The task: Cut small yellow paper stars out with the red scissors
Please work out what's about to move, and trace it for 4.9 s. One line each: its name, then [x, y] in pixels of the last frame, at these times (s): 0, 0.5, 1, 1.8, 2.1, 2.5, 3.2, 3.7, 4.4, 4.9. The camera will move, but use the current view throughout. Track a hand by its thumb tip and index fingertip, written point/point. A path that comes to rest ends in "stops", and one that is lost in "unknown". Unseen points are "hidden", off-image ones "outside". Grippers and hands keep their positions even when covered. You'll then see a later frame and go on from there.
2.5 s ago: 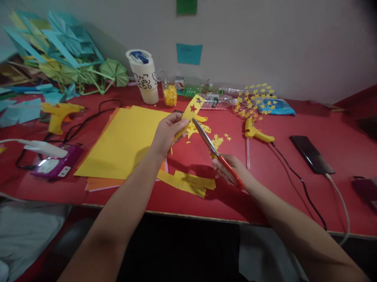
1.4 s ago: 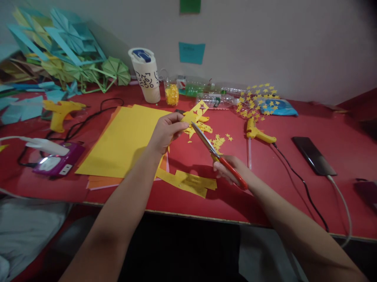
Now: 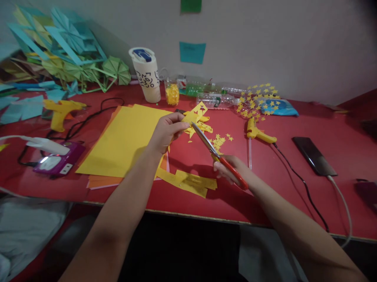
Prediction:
yellow paper strip with star cutouts: [190, 119] [184, 125] [184, 126] [184, 127] [184, 127] [187, 129] [193, 128] [195, 128] [192, 129] [201, 120]
left hand: [190, 125]/[184, 126] [186, 128]/[180, 130] [186, 129]/[180, 129] [187, 131]/[180, 131] [187, 130]/[181, 131] [189, 125]/[182, 129] [194, 125]/[184, 133] [197, 125]/[191, 132] [194, 126]/[185, 133] [188, 119]/[186, 119]
right hand: [208, 164]/[218, 172] [209, 165]/[221, 173] [207, 166]/[220, 173] [207, 167]/[220, 174] [208, 167]/[220, 173] [209, 164]/[217, 172] [210, 161]/[216, 171] [212, 159]/[216, 172] [211, 160]/[219, 171] [213, 154]/[220, 166]

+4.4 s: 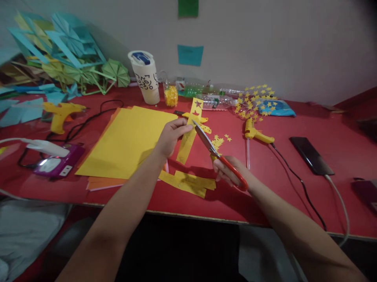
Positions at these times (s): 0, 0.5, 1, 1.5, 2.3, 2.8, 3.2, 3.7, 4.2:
yellow paper strip with star cutouts: [190, 130] [199, 121] [195, 118] [185, 122] [183, 124] [182, 124] [181, 124] [179, 121] [178, 115]
left hand: [193, 127]/[184, 134] [186, 120]/[185, 120] [203, 126]/[200, 140] [189, 120]/[187, 136] [189, 122]/[188, 133] [188, 123]/[189, 132] [188, 124]/[189, 134] [189, 125]/[186, 135] [188, 125]/[186, 132]

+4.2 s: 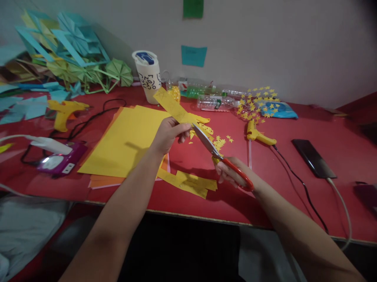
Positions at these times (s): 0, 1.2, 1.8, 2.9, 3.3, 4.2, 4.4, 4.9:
yellow paper strip with star cutouts: [181, 115] [179, 117] [185, 124] [186, 126] [185, 122] [190, 108] stops
left hand: [191, 126]/[189, 132] [189, 127]/[187, 133] [195, 124]/[195, 134] [196, 125]/[196, 136] [195, 124]/[195, 135] [189, 121]/[186, 129] stops

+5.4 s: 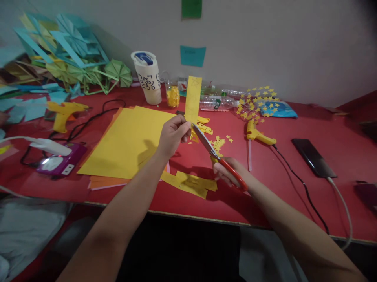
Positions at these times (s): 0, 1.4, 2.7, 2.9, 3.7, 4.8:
yellow paper strip with star cutouts: [192, 110] [193, 110] [189, 108] [189, 107] [195, 109] [204, 116]

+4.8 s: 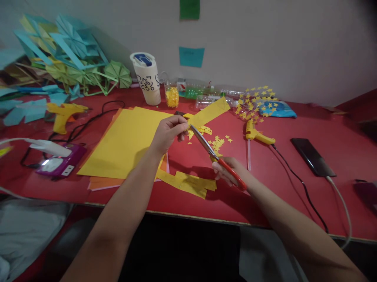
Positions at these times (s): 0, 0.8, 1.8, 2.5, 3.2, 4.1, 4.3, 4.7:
yellow paper strip with star cutouts: [203, 117] [207, 124] [206, 131] [205, 132] [202, 116] [199, 119] stops

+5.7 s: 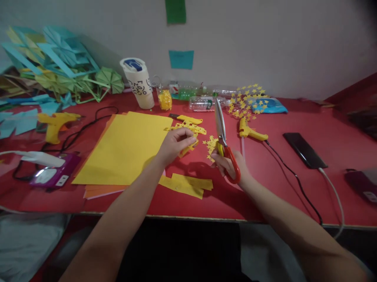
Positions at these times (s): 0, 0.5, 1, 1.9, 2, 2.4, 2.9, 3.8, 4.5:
red-handled scissors: [224, 144] [224, 146] [232, 135] [234, 136] [234, 135] [250, 131] [225, 144] [221, 146] [220, 144]
yellow paper strip with star cutouts: [188, 147] [199, 155] [195, 137] [204, 144] [204, 143] [208, 132] [191, 149] [189, 148] [185, 145]
left hand: [196, 139]/[193, 143] [207, 155]/[208, 159] [193, 140]/[188, 146] [191, 143]/[188, 143] [186, 137]/[187, 131] [182, 132]/[181, 132] [206, 156]/[203, 166] [203, 150]/[199, 163] [200, 145]/[195, 159]
right hand: [208, 153]/[214, 157] [212, 155]/[215, 156] [219, 142]/[224, 147] [218, 142]/[223, 146] [219, 142]/[224, 146] [230, 136]/[233, 140] [209, 150]/[214, 153] [207, 153]/[213, 158] [207, 151]/[214, 158]

